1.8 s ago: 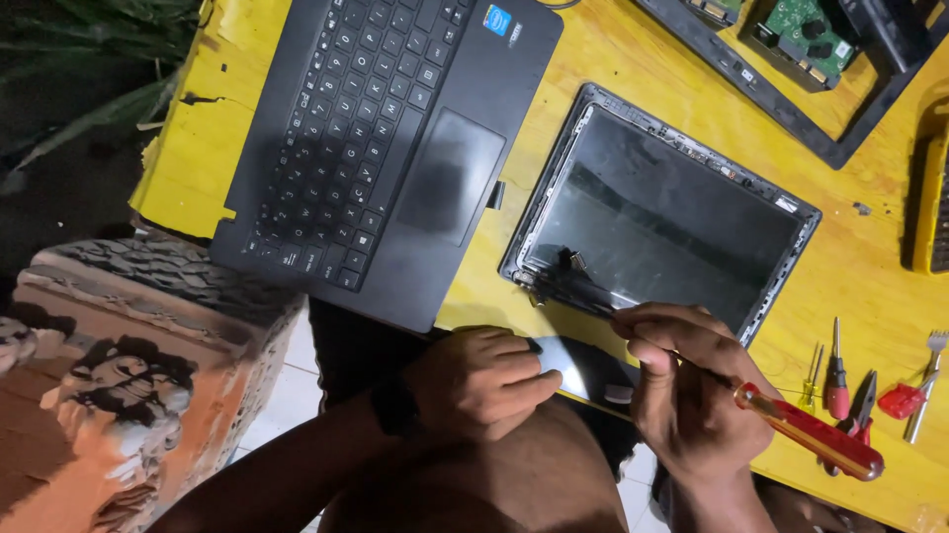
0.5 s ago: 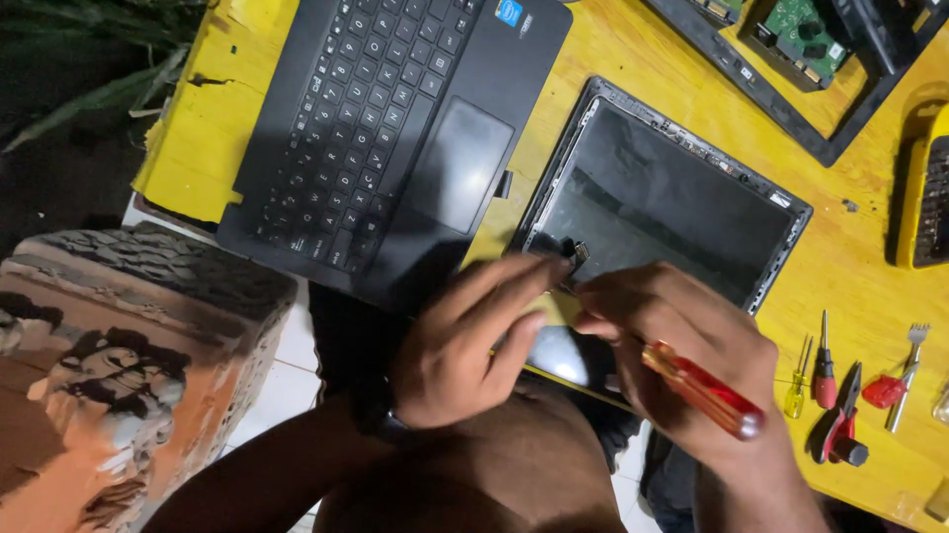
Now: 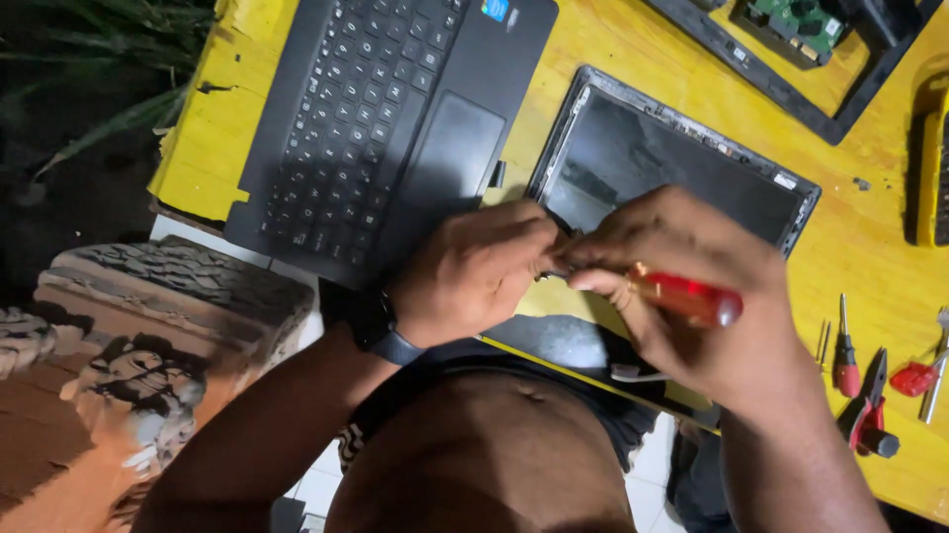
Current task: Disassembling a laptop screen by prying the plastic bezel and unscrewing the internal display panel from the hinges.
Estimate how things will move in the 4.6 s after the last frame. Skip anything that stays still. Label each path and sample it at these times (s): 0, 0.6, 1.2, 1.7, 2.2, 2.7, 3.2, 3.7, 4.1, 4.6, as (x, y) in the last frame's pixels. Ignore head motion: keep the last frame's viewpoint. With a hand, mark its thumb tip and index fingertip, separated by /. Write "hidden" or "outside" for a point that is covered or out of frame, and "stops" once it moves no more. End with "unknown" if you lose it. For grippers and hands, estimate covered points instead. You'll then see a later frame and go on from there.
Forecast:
long screwdriver with translucent red handle: (641, 278) (654, 261) (662, 263) (670, 251) (694, 263) (722, 257) (717, 245) (705, 254) (694, 265) (684, 277)
left hand: (543, 248)/(547, 263) (577, 258)/(571, 246) (564, 253)/(573, 254) (571, 253)/(579, 247) (577, 256)/(593, 249) (597, 262)/(614, 258) (594, 258)/(603, 258) (589, 254)/(609, 250) (590, 260)/(605, 255) (570, 258)/(574, 273)
right hand: (585, 286)/(593, 288) (597, 282)/(602, 267) (599, 273)/(598, 263) (605, 267)/(610, 248) (626, 272)/(630, 261) (646, 267)/(656, 255) (640, 259)/(648, 245) (636, 267)/(644, 250) (620, 279)/(626, 270) (624, 287)/(637, 275)

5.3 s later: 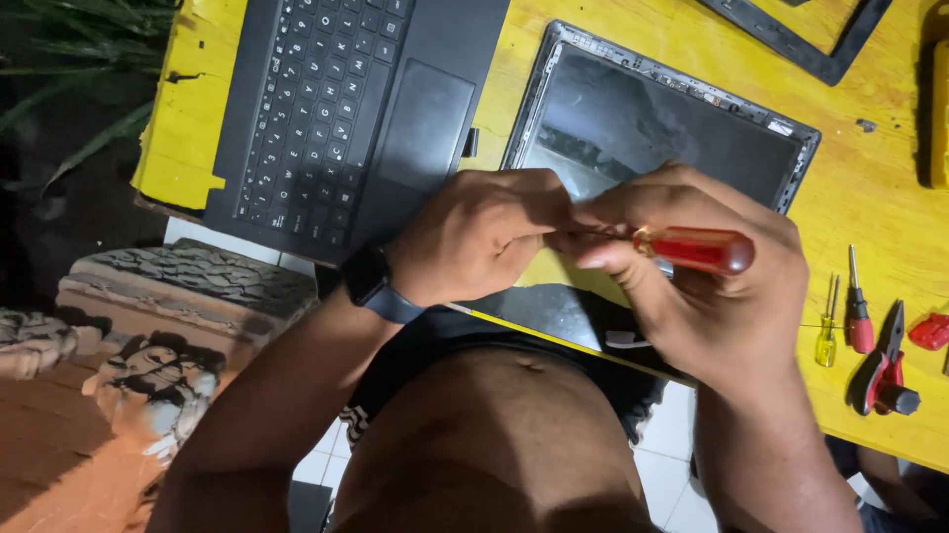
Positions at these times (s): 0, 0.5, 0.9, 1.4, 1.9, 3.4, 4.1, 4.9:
long screwdriver with translucent red handle: (644, 241) (636, 255) (638, 254) (656, 307) (667, 339) (624, 378) (533, 398) (524, 394)
display cable with metal connector: hidden hidden hidden (545, 220) (545, 220) (544, 220) (552, 229) (546, 242)
left hand: (563, 221)/(587, 236) (558, 232)/(565, 245) (542, 227)/(573, 241) (510, 274)/(515, 242) (523, 253)/(520, 234) (516, 256)/(518, 242) (536, 253)/(536, 241) (534, 257)/(530, 245)
right hand: (571, 259)/(591, 250) (588, 266)/(573, 264) (594, 239)/(581, 256) (855, 354)/(825, 366) (670, 365)/(661, 346) (634, 385)/(627, 396) (557, 408)/(559, 401) (556, 388)/(553, 395)

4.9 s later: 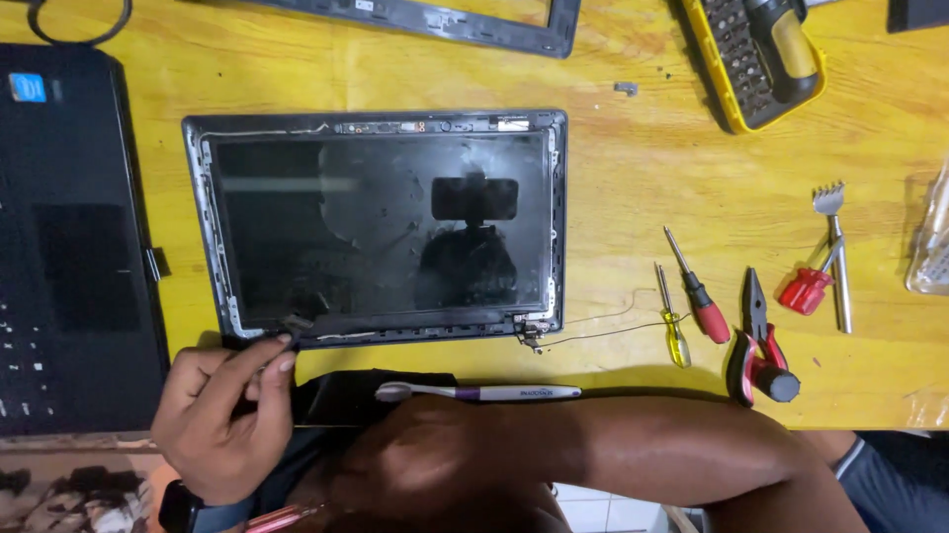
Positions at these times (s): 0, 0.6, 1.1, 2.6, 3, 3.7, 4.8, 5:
long screwdriver with translucent red handle: (314, 511) (336, 517) hidden hidden hidden hidden (319, 515) (316, 519)
display cable with metal connector: (297, 332) (309, 347) (284, 323) hidden hidden hidden (263, 319) (263, 319)
left hand: (283, 355)/(277, 342) (274, 361)/(277, 347) (272, 357)/(266, 342) (670, 37)/(675, 51) (615, 76)/(623, 81) (653, 90)/(711, 57) outside (31, 404)/outside
right hand: (351, 492)/(370, 490) (332, 503)/(362, 516) (350, 479)/(386, 493) (354, 491)/(351, 491) (341, 510)/(382, 505) (359, 500)/(355, 494) outside/(345, 517) outside/(334, 521)

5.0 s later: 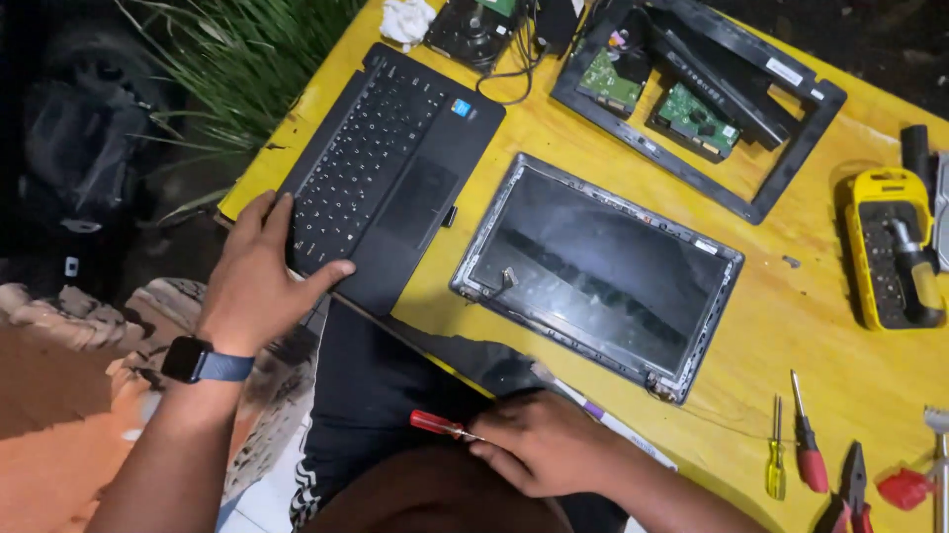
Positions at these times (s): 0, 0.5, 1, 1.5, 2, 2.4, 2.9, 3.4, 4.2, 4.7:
long screwdriver with translucent red handle: (472, 435) (472, 428) (620, 434) (684, 399) (676, 396) (698, 416) (731, 453) (723, 443) (725, 477) (729, 433)
display cable with metal connector: (504, 284) (504, 284) (504, 284) (491, 320) (468, 319) (470, 314) (503, 282) stops
left hand: (345, 260)/(281, 194) (342, 268)/(287, 188) (486, 316)/(488, 274) (475, 311)/(486, 315) (485, 327)/(472, 308) (471, 330)/(475, 305) (467, 288)/(481, 266) (471, 291)/(486, 266) (489, 342)/(484, 328) (465, 325)/(470, 314)
right hand: (472, 449)/(479, 447) (475, 447)/(490, 445) (617, 456)/(612, 460) (644, 401)/(669, 401) (650, 403)/(667, 407) (669, 418)/(689, 421) (716, 453)/(717, 460) (707, 449)/(721, 451) (713, 499)/(727, 487) (724, 448)/(743, 436)

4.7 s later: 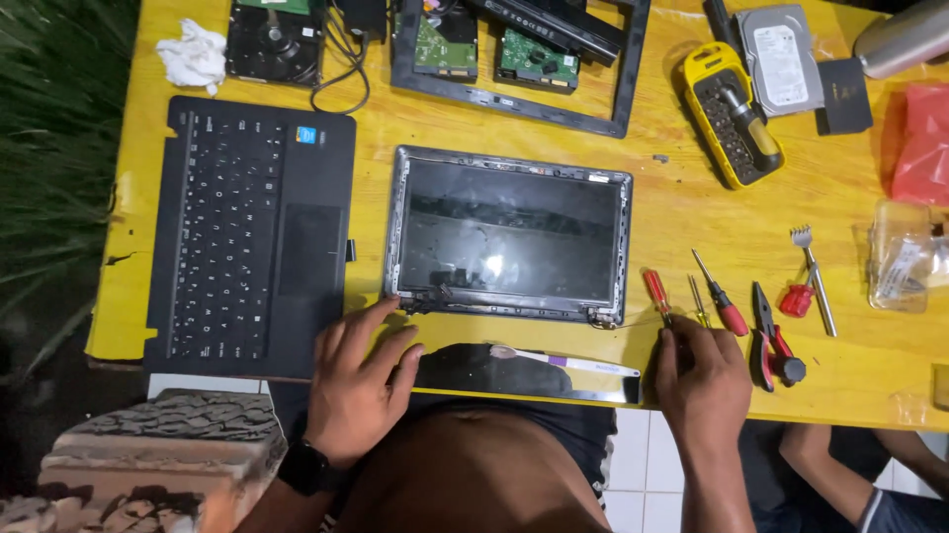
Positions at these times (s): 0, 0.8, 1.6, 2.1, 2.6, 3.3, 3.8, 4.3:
black plastic screen bezel: (519, 49) (522, 38) (542, 6) (625, 167) (642, 225) (550, 185) (529, 216) (526, 226)
display cable with metal connector: (423, 299) (423, 299) (423, 299) (423, 299) (428, 316) (434, 336) (430, 335) (432, 297)
left hand: (414, 347)/(413, 334) (471, 107)/(497, 87) (506, 78)/(513, 63) (533, 227)/(557, 213) (423, 294)/(430, 294) (416, 336)/(434, 335) (438, 347)/(432, 332) (390, 325)/(394, 305)
right hand: (669, 334)/(679, 317) (702, 346)/(708, 330) (678, 357)/(681, 338) (732, 283)/(836, 241) (818, 189)/(805, 189) (677, 171)/(671, 150) (646, 195)/(643, 182) (630, 208)/(647, 178)

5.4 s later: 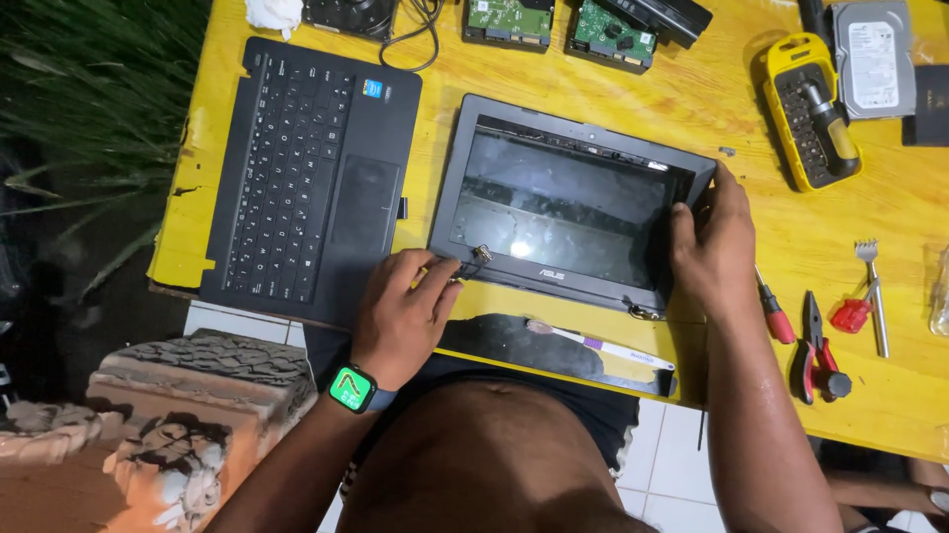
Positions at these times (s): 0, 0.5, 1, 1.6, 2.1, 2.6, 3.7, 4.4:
display cable with metal connector: (476, 261) (475, 255) (475, 257) (477, 251) (483, 243) (483, 249) (482, 254) (483, 242)
left hand: (461, 284)/(454, 265) (465, 282)/(464, 269) (457, 280)/(460, 264) (474, 265)/(473, 265) (466, 260)/(474, 250) (466, 257)/(479, 251) (480, 274)/(472, 270) (466, 253)/(474, 262)
right hand: (683, 205)/(719, 162) (680, 208)/(720, 164) (591, 264)/(610, 220) (532, 293)/(533, 265) (538, 288)/(537, 263) (534, 291)/(534, 268) (531, 302)/(533, 270) (529, 293)/(535, 272)

